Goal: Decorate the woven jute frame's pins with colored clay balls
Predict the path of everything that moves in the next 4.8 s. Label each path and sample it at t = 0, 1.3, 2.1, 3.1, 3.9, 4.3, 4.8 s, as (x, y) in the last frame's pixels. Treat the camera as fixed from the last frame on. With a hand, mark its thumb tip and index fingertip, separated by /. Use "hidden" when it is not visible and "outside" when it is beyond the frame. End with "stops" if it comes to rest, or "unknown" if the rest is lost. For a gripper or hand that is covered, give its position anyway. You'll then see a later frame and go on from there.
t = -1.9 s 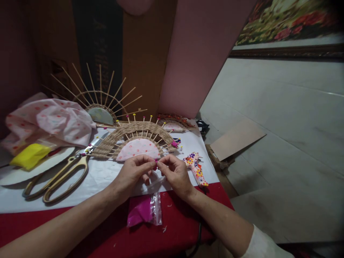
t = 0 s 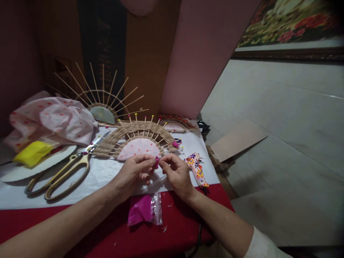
small magenta clay flower: (157, 161) (157, 160) (153, 157) (149, 152) stops
floral patterned glue gun: (196, 167) (196, 167) (194, 161) (185, 139) (178, 135) stops
left hand: (159, 161)/(157, 164) (159, 160)/(155, 162) (156, 157)/(152, 158) (152, 152)/(148, 153) stops
right hand: (160, 161)/(160, 164) (165, 155)/(164, 155) (187, 161)/(193, 151) (179, 144)/(181, 148) (174, 142)/(176, 148) stops

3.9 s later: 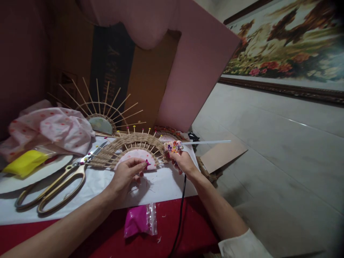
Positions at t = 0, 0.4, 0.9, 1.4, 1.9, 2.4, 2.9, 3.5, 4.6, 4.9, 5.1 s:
small magenta clay flower: (147, 163) (147, 164) (147, 164) (147, 163) (160, 142) hidden hidden hidden (164, 144) stops
floral patterned glue gun: (174, 148) (174, 148) (174, 148) (188, 145) (200, 150) (203, 150) stops
left hand: (150, 163)/(147, 165) (150, 163)/(146, 165) (150, 162)/(146, 165) (149, 161)/(146, 164) (163, 141)/(161, 142) (163, 142)/(164, 144) (163, 143)/(164, 144) (162, 142)/(163, 141) (157, 146)/(166, 147) (157, 141)/(164, 142) (158, 143)/(165, 144)
right hand: (170, 154)/(172, 159) (169, 154)/(172, 159) (170, 153)/(173, 159) (184, 147)/(180, 149) (193, 151)/(189, 154) (192, 151)/(191, 160) stops

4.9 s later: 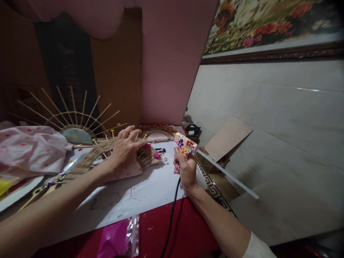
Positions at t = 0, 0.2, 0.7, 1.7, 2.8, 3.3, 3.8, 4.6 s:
floral patterned glue gun: (185, 145) (185, 146) (185, 145) (187, 146) (181, 169) (171, 174) (175, 180) (175, 180)
left hand: (138, 144)/(148, 143) (140, 146)/(148, 145) (138, 149)/(147, 147) (165, 162)/(169, 157) unknown
right hand: (176, 149)/(178, 158) (176, 149)/(178, 158) (176, 148)/(178, 158) (178, 151)/(176, 157) (182, 177)/(181, 171) (170, 180)/(166, 168) outside (102, 221)/(110, 227)

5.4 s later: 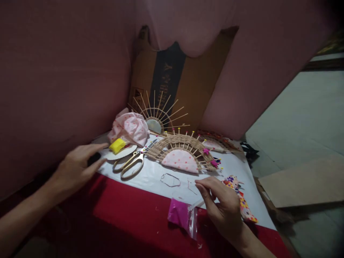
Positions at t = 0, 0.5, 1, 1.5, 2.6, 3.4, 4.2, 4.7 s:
bag of yellow clay: (118, 145) (118, 145) (118, 145) (118, 145) (118, 145) (135, 142) (181, 178) (179, 181)
left hand: (104, 157)/(106, 145) (86, 164)/(88, 148) (95, 164)/(94, 148) (164, 177)/(167, 180) (134, 123)/(132, 121) (146, 140)/(146, 142) (198, 183)/(199, 178) (197, 181)/(195, 177)
right hand: (198, 186)/(195, 185) (199, 186)/(196, 184) (199, 188)/(196, 187) (199, 189)/(195, 188) (198, 187)/(201, 191) (198, 189)/(196, 190) (199, 174)/(197, 183) (196, 177)/(195, 184)

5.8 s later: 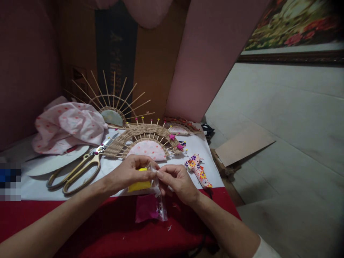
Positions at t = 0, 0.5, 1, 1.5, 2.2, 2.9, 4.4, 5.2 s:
bag of yellow clay: (140, 181) (141, 180) (141, 180) (149, 168) (151, 167) (150, 165) (150, 177) (150, 174)
left hand: (159, 175)/(158, 172) (158, 174)/(157, 171) (159, 172)/(157, 167) (156, 167)/(154, 160) (153, 174)/(150, 183) (152, 166)/(150, 159) (159, 181)/(156, 183) (159, 177)/(160, 174)
right hand: (157, 171)/(157, 182) (159, 171)/(156, 180) (158, 171)/(156, 178) (160, 169)/(158, 174) (163, 173)/(160, 177) (166, 171)/(155, 163) (155, 173)/(157, 176) (158, 170)/(160, 174)

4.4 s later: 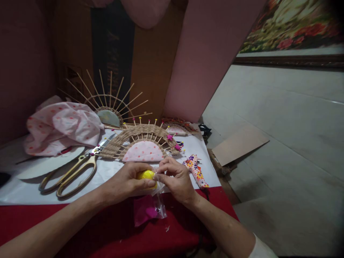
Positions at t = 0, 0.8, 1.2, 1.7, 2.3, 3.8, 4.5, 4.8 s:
bag of yellow clay: (148, 178) (148, 175) (143, 168) stops
tiny yellow clay ball: hidden hidden (172, 154) (166, 153) (183, 144) hidden hidden hidden
left hand: (157, 182)/(154, 184) (157, 178)/(158, 175) (152, 166)/(151, 168) (154, 167)/(153, 167) (154, 167)/(153, 164) stops
right hand: (153, 174)/(155, 177) (156, 171)/(158, 174) (176, 151)/(172, 155) (170, 155)/(168, 154) (184, 142)/(185, 145) (180, 145)/(179, 147) (181, 144)/(179, 146) (177, 146)/(179, 139)

